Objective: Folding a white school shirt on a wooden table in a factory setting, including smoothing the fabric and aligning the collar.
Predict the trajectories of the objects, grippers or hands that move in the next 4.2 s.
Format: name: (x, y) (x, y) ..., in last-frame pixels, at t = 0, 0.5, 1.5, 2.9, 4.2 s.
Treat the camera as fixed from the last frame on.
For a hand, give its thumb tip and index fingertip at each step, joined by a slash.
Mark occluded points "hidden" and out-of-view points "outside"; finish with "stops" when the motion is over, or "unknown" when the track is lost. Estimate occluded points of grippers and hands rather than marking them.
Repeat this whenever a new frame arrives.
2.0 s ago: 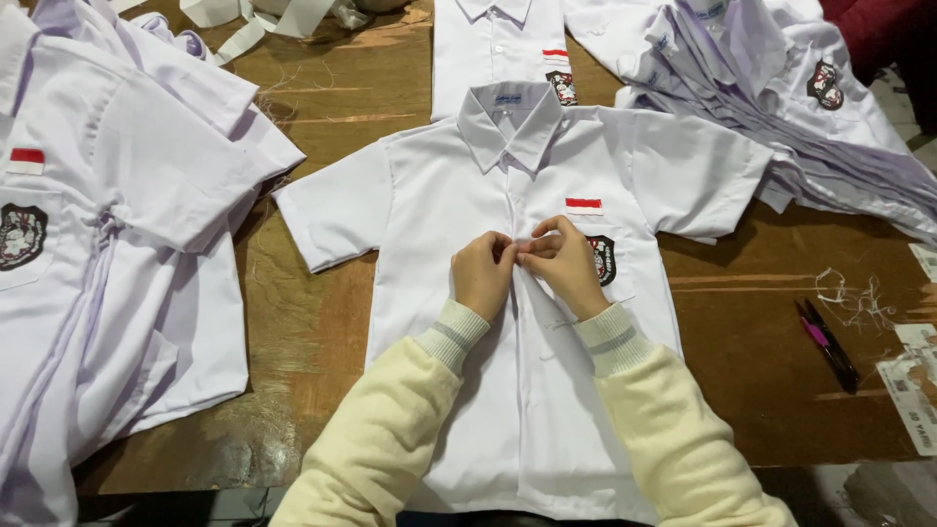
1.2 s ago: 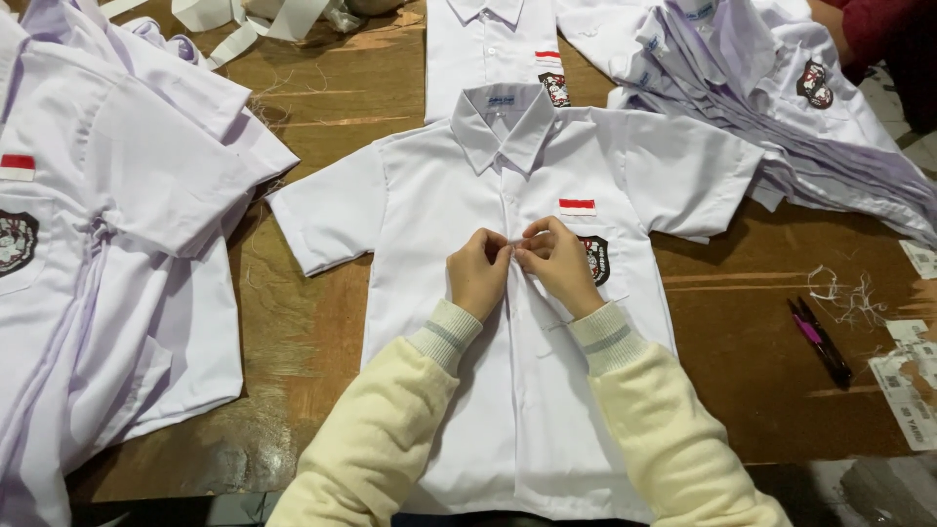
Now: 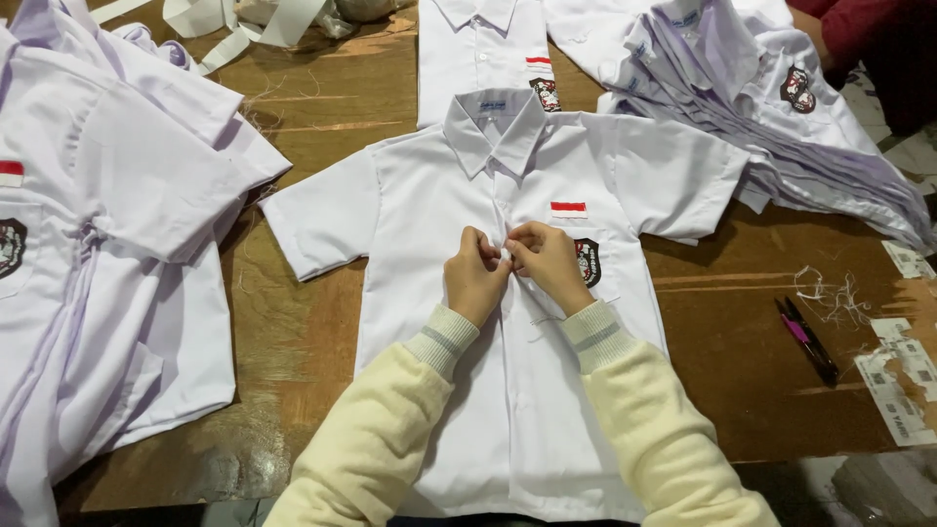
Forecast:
left hand: (509, 264)/(487, 254) (507, 264)/(488, 255) (503, 256)/(480, 244) (500, 261)/(490, 233) (499, 268)/(504, 238)
right hand: (508, 244)/(509, 239) (511, 244)/(510, 241) (509, 253)/(509, 238) (512, 255)/(513, 243) (556, 498)/(530, 470)

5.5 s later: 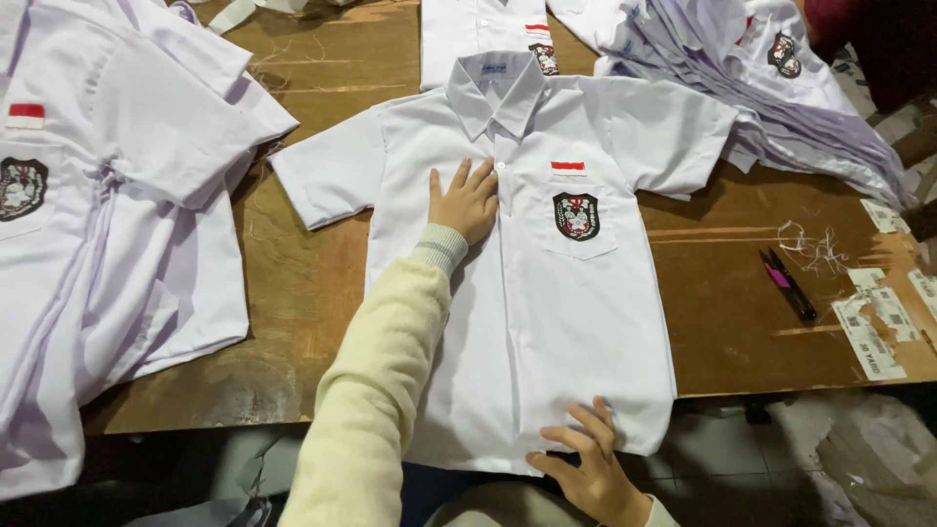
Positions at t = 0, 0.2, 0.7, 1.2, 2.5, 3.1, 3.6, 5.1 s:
left hand: (493, 195)/(499, 172) (487, 195)/(494, 170) (497, 181)/(499, 151) (516, 198)/(505, 160) (507, 168)/(513, 143) (520, 172)/(514, 139) (501, 208)/(501, 205) (503, 208)/(498, 209)
right hand: (532, 458)/(531, 460) (534, 455)/(521, 450) (551, 461)/(542, 454) (541, 440)/(542, 444) (493, 383)/(493, 324) stops

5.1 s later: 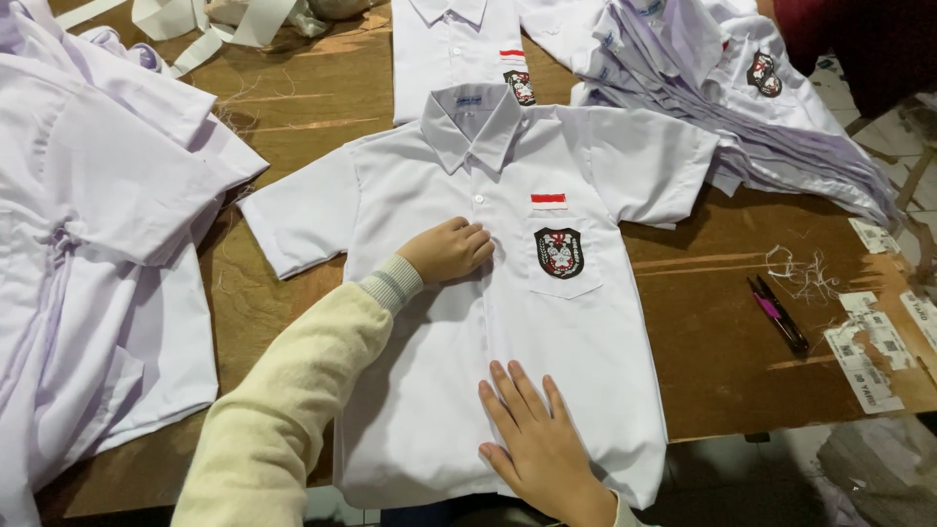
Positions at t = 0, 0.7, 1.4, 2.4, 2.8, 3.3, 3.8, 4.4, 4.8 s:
left hand: (484, 247)/(480, 247) (465, 244)/(475, 254) (488, 244)/(494, 253) (476, 255)/(473, 251) (489, 284)/(481, 231) (498, 297)/(495, 246) (501, 310)/(498, 243) (463, 274)/(457, 273) (464, 288)/(461, 282)
right hand: (481, 443)/(481, 384) (480, 442)/(479, 382) (481, 441)/(481, 383) (516, 420)/(513, 361) (562, 373)/(578, 325) (492, 402)/(498, 336) (492, 507)/(490, 423) (487, 333)/(502, 325) (498, 317)/(508, 304)

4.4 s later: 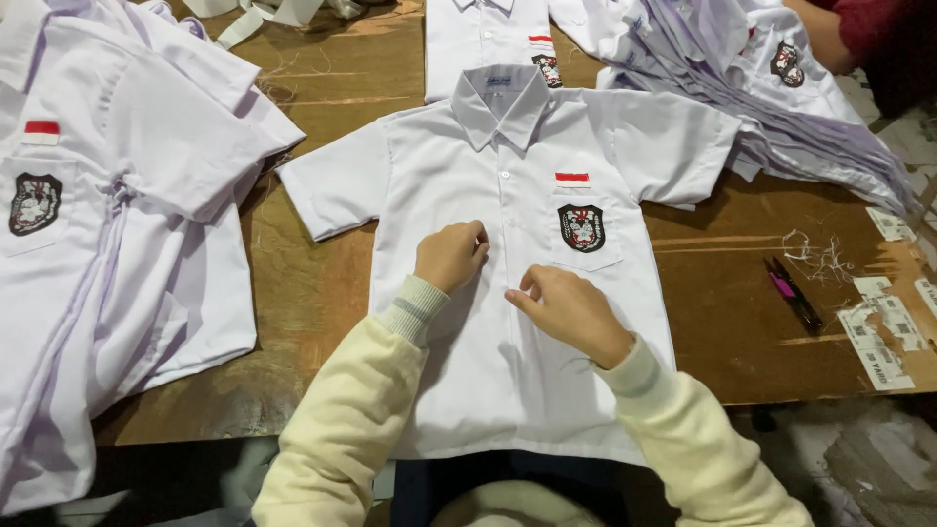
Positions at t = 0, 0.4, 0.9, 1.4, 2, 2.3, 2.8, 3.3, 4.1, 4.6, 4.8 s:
left hand: (486, 246)/(480, 246) (487, 259)/(485, 253) (515, 286)/(510, 278) (518, 275)/(512, 269) (514, 277)/(507, 263) (514, 279)/(506, 264) (514, 282)/(509, 273) (516, 276)/(508, 277) stops
right hand: (511, 296)/(524, 291) (520, 285)/(529, 275) (526, 282)/(536, 280) (526, 277)/(527, 277) (532, 273)/(532, 251) (522, 278)/(531, 248) (534, 275)/(540, 250) (532, 281)/(541, 249) (530, 270)/(545, 248) (529, 268)/(540, 245) (526, 275)/(537, 244)

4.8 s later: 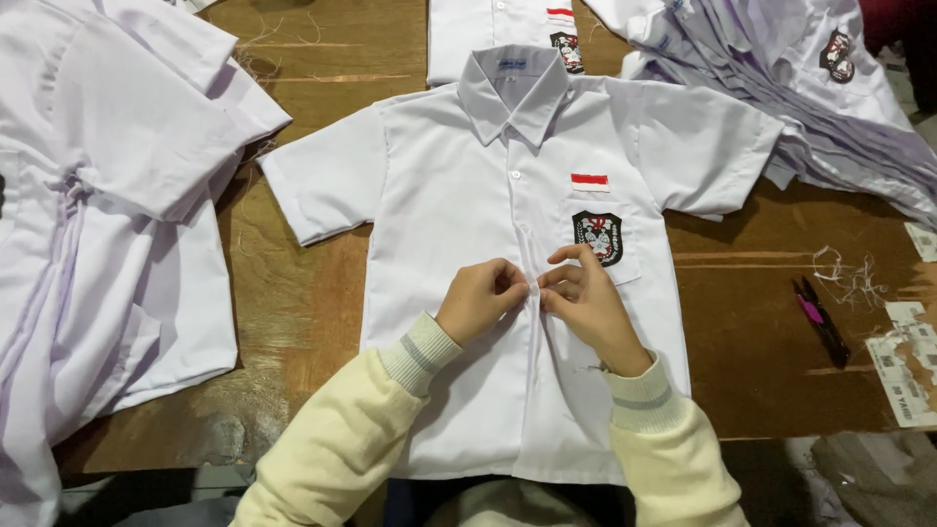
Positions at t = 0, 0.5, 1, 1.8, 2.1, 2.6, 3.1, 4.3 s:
right hand: (537, 296)/(551, 261) (535, 304)/(547, 264) (528, 304)/(547, 265) (532, 301)/(544, 280) (534, 303)/(549, 282) (527, 300)/(543, 283) (529, 292)/(534, 279) (540, 285)/(525, 264)

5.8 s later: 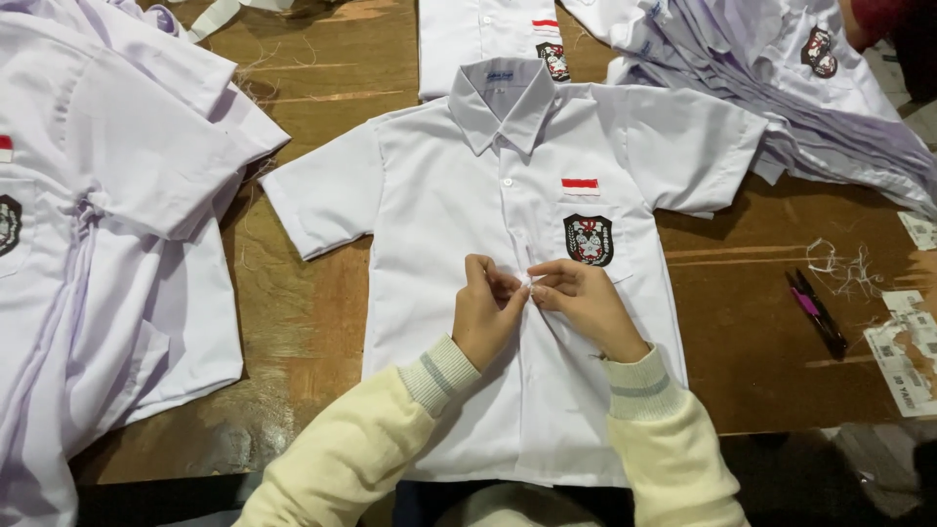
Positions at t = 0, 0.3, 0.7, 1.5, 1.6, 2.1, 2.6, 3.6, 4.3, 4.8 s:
left hand: (526, 290)/(497, 276) (521, 289)/(494, 275) (523, 299)/(511, 278) (513, 317)/(518, 266) (507, 301)/(515, 250) (515, 284)/(531, 249) (513, 249)/(518, 217) (520, 191)/(517, 163) (522, 183)/(521, 154) (355, 208)/(349, 237)
right hand: (534, 292)/(529, 271) (533, 294)/(535, 278) (533, 297)/(538, 284) (563, 338)/(560, 294) (563, 337)/(566, 289) (498, 433)/(512, 360) (498, 373)/(514, 312) (504, 420)/(506, 359) (518, 512)/(517, 439) (699, 295)/(697, 276)

